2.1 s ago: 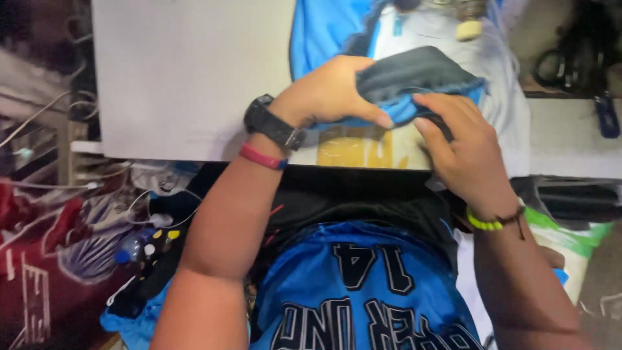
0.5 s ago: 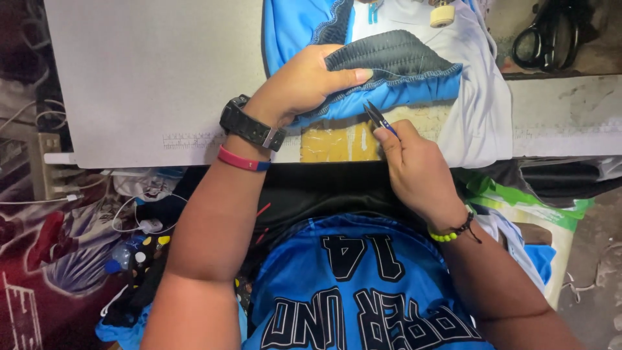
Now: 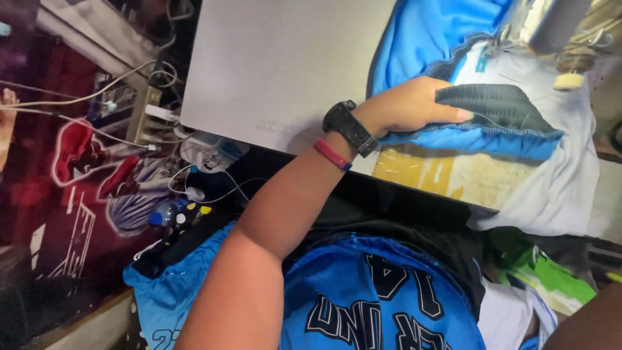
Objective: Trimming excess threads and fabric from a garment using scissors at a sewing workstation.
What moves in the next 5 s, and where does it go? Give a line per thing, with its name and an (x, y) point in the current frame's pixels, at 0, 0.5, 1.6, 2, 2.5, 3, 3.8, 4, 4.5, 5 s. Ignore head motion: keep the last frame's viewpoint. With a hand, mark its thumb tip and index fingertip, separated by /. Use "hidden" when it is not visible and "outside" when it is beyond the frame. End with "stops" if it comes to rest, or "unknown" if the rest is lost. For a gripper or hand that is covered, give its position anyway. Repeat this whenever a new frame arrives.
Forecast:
blue shorts with white lining and dark waistband: (471, 87) (477, 90) (467, 107) (472, 111) (467, 111) (464, 110) (475, 121) stops
left hand: (473, 117)/(470, 101) (472, 118)/(467, 103) (423, 195)/(446, 189) (452, 203)/(447, 182) (468, 119)/(469, 82) (470, 126)/(471, 77) (435, 179)/(457, 128) (431, 183)/(453, 124) (444, 175)/(431, 163) (445, 162)/(427, 158)

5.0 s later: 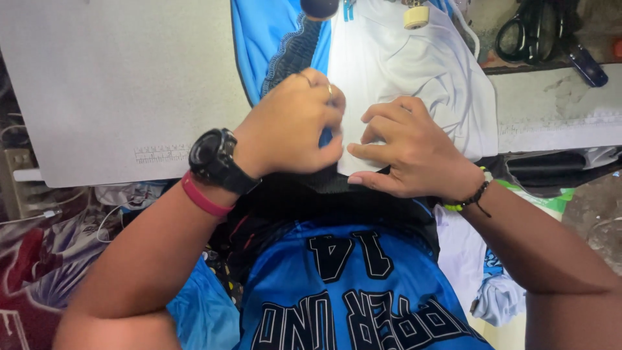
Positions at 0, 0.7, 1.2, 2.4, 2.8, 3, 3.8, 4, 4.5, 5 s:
blue shorts with white lining and dark waistband: (360, 76) (362, 82) (359, 77) (355, 66) (352, 62) (349, 59) (351, 46) (348, 48) (358, 48) (360, 42)
left hand: (344, 132)/(330, 131) (348, 124)/(354, 78) (348, 125)/(355, 83) (349, 87)/(354, 44) (342, 88)/(337, 49) (341, 79)/(331, 45) (342, 68)/(337, 55) (339, 83)/(340, 62) (347, 98)/(340, 71) (352, 110)/(348, 63)
right hand: (351, 181)/(355, 153) (356, 193)/(357, 158) (357, 192)/(356, 154) (352, 157)/(356, 120) (352, 147)/(355, 109) (351, 140)/(354, 101) (344, 108)/(351, 67) (345, 115)/(355, 68) (365, 91)/(370, 88) (348, 120)/(369, 92)

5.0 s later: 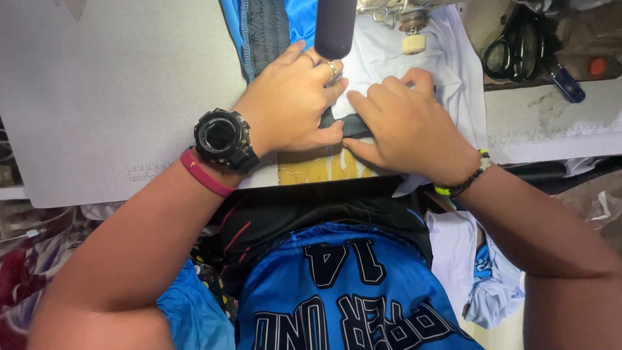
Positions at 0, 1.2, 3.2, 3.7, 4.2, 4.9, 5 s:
blue shorts with white lining and dark waistband: (355, 63) (350, 67) (367, 42) (364, 41) (353, 49) (195, 77) (191, 77)
left hand: (348, 127)/(342, 82) (340, 127)/(338, 89) (340, 77)/(343, 43) (327, 59)/(323, 55) unknown
right hand: (344, 137)/(364, 111) (341, 130)/(353, 93) unknown

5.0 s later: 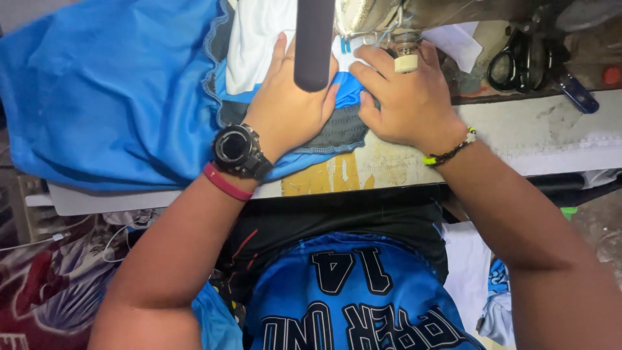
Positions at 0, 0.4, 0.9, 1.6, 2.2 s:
blue shorts with white lining and dark waistband: (199, 92) (203, 89) (226, 83) (223, 80) (205, 88)
left hand: (334, 82)/(332, 69) (331, 78)/(332, 50) (338, 85)/(333, 31) (339, 90)/(333, 36) (332, 88)/(334, 42)
right hand: (370, 88)/(355, 62) (371, 85)/(353, 49) (366, 87)/(353, 48) (369, 85)/(359, 63) (368, 80)/(355, 48)

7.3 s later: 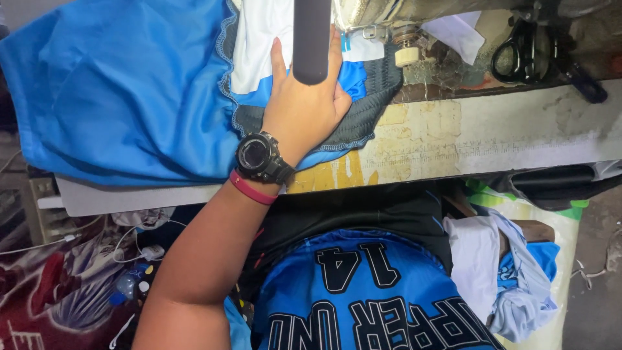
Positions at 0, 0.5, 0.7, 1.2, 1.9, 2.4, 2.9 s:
blue shorts with white lining and dark waistband: (209, 92) (211, 89) (209, 92) (205, 98) (359, 148) stops
left hand: (332, 84)/(335, 29) (338, 85)/(335, 35) (332, 84)/(332, 39) (318, 75)/(304, 32) (330, 97)/(326, 84) (342, 74)/(334, 48) (322, 88)/(332, 85)

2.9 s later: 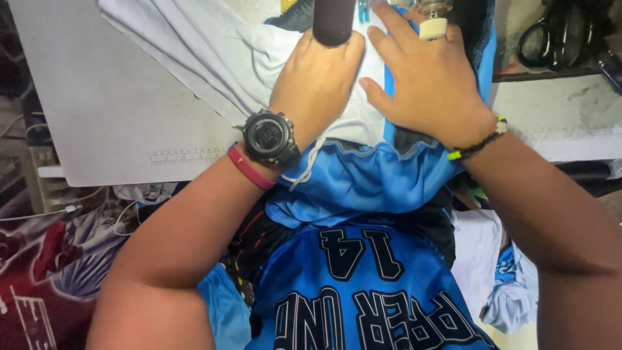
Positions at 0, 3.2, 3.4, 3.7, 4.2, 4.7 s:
blue shorts with white lining and dark waistband: (369, 126) (376, 118) (372, 114) (372, 113) (368, 121) (374, 116)
left hand: (335, 55)/(347, 51) (354, 60)/(362, 38) (366, 46)/(354, 29) (373, 51)/outside (368, 64)/(353, 4) (371, 71)/(348, 28)
right hand: (366, 81)/(375, 27) (546, 112)/(554, 87) (387, 85)/(376, 71) (374, 99)/(368, 55) (373, 102)/(376, 76) outside

